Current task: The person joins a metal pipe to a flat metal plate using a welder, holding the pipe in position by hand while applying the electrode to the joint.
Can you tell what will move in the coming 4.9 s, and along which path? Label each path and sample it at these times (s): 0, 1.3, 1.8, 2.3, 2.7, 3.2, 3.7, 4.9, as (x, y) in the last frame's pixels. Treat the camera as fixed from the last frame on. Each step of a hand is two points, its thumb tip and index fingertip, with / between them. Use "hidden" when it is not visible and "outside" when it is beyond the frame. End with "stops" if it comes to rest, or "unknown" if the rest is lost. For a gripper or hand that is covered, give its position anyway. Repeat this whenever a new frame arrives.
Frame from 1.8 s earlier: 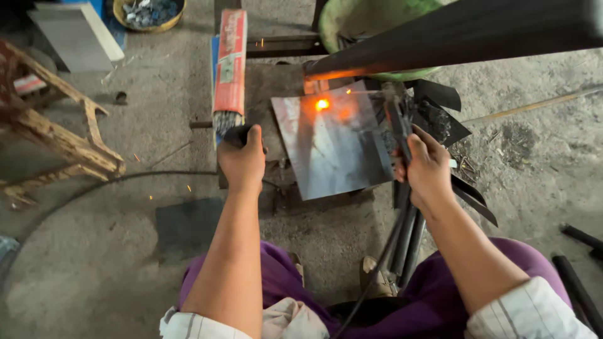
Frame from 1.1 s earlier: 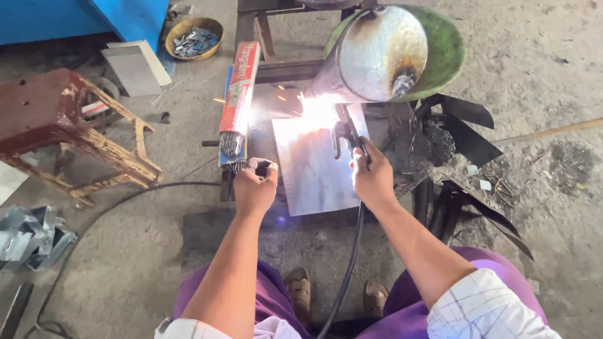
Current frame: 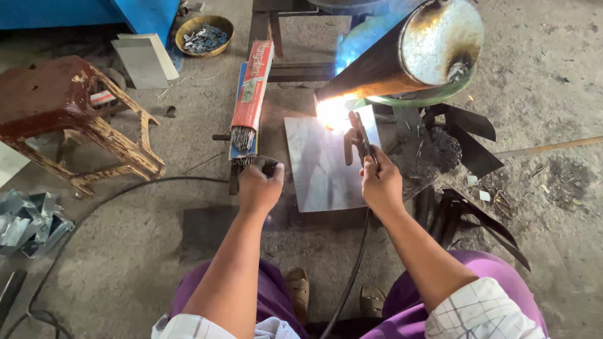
black electrode holder with cable: (362, 143) (358, 146) (359, 147) (356, 146) (365, 154) (420, 131) (374, 144) (363, 138)
left hand: (280, 164)/(277, 168) (280, 165)/(263, 171) (279, 165)/(270, 166) (279, 163)/(264, 169) (275, 157)/(266, 154) (342, 96)/(329, 62) (276, 200)/(268, 181) (286, 200)/(280, 188)
right hand: (368, 160)/(364, 148) (364, 163)/(368, 149) (365, 163)/(362, 152) (363, 162)/(366, 146) (365, 159)/(363, 150) (437, 139)/(423, 132) (380, 154)/(374, 147) (363, 157)/(370, 136)

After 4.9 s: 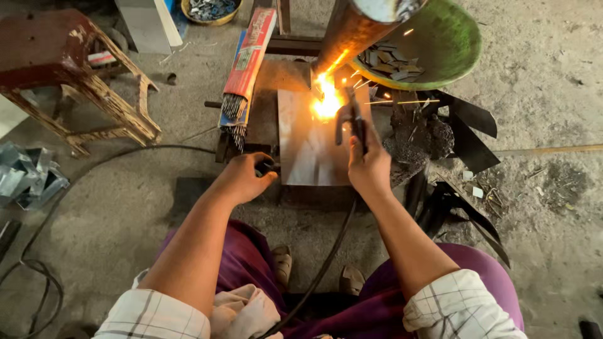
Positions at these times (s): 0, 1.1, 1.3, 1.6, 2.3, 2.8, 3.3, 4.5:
metal pipe with attached flat plate: (344, 45) (344, 45) (344, 45) (344, 45) (344, 45) (344, 45) (344, 45) (370, 52)
black electrode holder with cable: (356, 121) (351, 125) (351, 126) (345, 124) (353, 122) (347, 124) (371, 112) (545, 95)
left hand: (275, 176)/(270, 164) (272, 175)/(268, 162) (272, 174)/(265, 159) (273, 175)/(268, 163) (270, 172)/(265, 160) (270, 173)/(265, 162) (269, 176)/(263, 163) outside
right hand: (354, 139)/(363, 119) (357, 145)/(358, 123) (352, 141)/(357, 120) (349, 144)/(354, 121) (356, 141)/(359, 122) (349, 145)/(349, 120) (366, 132)/(373, 111) (532, 120)/(537, 111)

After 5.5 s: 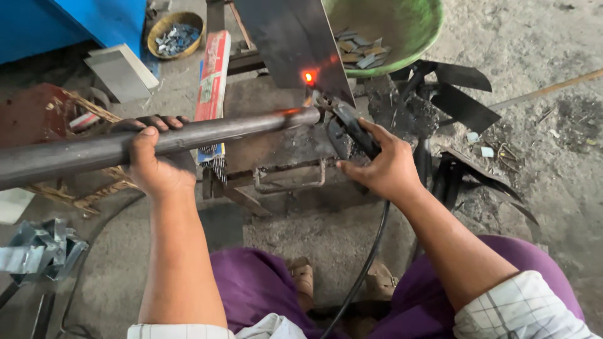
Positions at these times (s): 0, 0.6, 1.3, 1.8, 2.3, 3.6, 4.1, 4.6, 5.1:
left hand: (154, 133)/(141, 126) (147, 137)/(136, 130) (146, 138)/(138, 131) (148, 138)/(141, 130) (149, 137)/(140, 128) (148, 141)/(135, 132) stops
right hand: (343, 167)/(363, 122) (336, 163)/(360, 118) (330, 163)/(351, 119) (329, 161)/(344, 117) (336, 163)/(360, 116) (328, 166)/(355, 123) (329, 167)/(350, 126) (330, 163)/(357, 120) (332, 161)/(361, 115)

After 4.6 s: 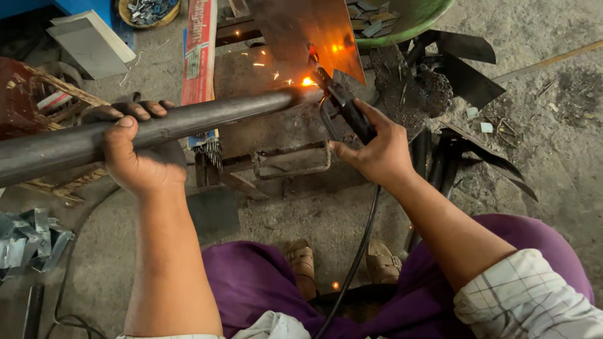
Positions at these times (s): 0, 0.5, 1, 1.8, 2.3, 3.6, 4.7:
metal pipe with attached flat plate: (236, 109) (231, 110) (225, 114) (206, 122) (175, 117) (211, 97) (297, 122)
black electrode holder with cable: (346, 107) (352, 97) (356, 106) (354, 108) (354, 116) (347, 121) (446, 65)
left hand: (133, 126)/(115, 115) (128, 125)/(116, 115) (144, 122)/(122, 113) (177, 107)/(151, 106) (197, 75)/(159, 65) (202, 33)/(165, 38) (263, 102)/(231, 87)
right hand: (331, 145)/(359, 98) (333, 143)/(364, 93) (343, 144)/(368, 97) (341, 144)/(362, 96) (341, 144)/(366, 100) (333, 154)/(358, 112) (484, 62)/(439, 69)

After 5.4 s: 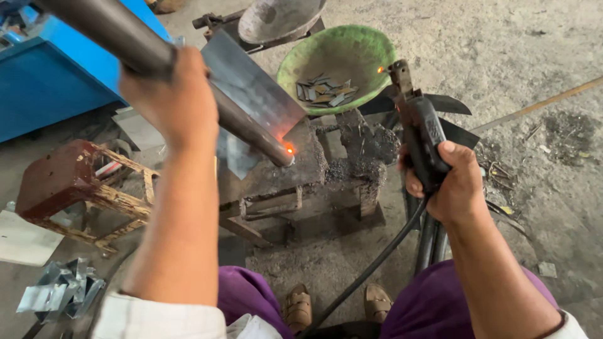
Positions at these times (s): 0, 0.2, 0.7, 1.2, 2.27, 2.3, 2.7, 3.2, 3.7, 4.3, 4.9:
metal pipe with attached flat plate: (236, 121) (235, 108) (247, 131) (228, 140) stops
black electrode holder with cable: (421, 132) (426, 121) (392, 138) (394, 145) (411, 188) (410, 188) (414, 205) (480, 190) (436, 192) (435, 203) (436, 207)
long gray welding electrode rod: hidden hidden hidden hidden (125, 251) (90, 273) (218, 250) (350, 227) (342, 232) (334, 233) (312, 233)
left hand: (184, 45)/(165, 44) (187, 17)/(173, 16) (234, 41)/(224, 45) (192, 164)/(190, 169) (96, 284)/(89, 285) (53, 294)/(50, 288) (206, 277)/(227, 298) (362, 206)/(356, 215) (339, 239)/(342, 227) (332, 243)/(335, 230) (322, 235)/(331, 221)
right hand: (449, 143)/(406, 143) (458, 131)/(416, 137) (375, 183)/(399, 160) (389, 155)/(394, 157) (401, 220)/(402, 187) (399, 223)/(401, 189) (404, 229)/(423, 194) (464, 219)/(494, 209) (429, 226)/(430, 219) (433, 238)/(423, 222) (435, 242)/(427, 224)

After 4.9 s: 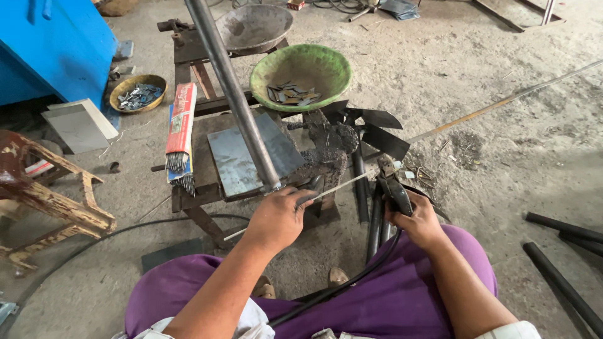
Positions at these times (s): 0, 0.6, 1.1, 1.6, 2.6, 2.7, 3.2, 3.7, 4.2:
metal pipe with attached flat plate: (241, 111) (241, 111) (252, 113) (219, 120) (229, 147) (227, 146) (209, 147) (208, 142) (210, 142)
black electrode holder with cable: (394, 188) (451, 184) (441, 181) (412, 185) (368, 183) (367, 186) (385, 189) (347, 212) (351, 212)
long gray welding electrode rod: (297, 205) (455, 136) (375, 140) (347, 149) (314, 151) (313, 154) (330, 157) (300, 181) (309, 181)
left hand: (306, 206)/(314, 194) (234, 95)/(197, 81) (245, 52)/(232, 54) (206, 96)/(182, 85) (221, 138)/(203, 129) (216, 135)/(197, 126) (180, 133)/(163, 127) (185, 127)/(166, 121) (188, 125)/(174, 119)
right hand: (394, 218)/(387, 204) (457, 187)/(437, 178) (439, 200)/(437, 191) (394, 215)/(417, 181) (348, 213)/(371, 173) (349, 220)/(373, 177) (373, 196)/(376, 199) (342, 240)/(348, 206) (344, 241)/(355, 205)

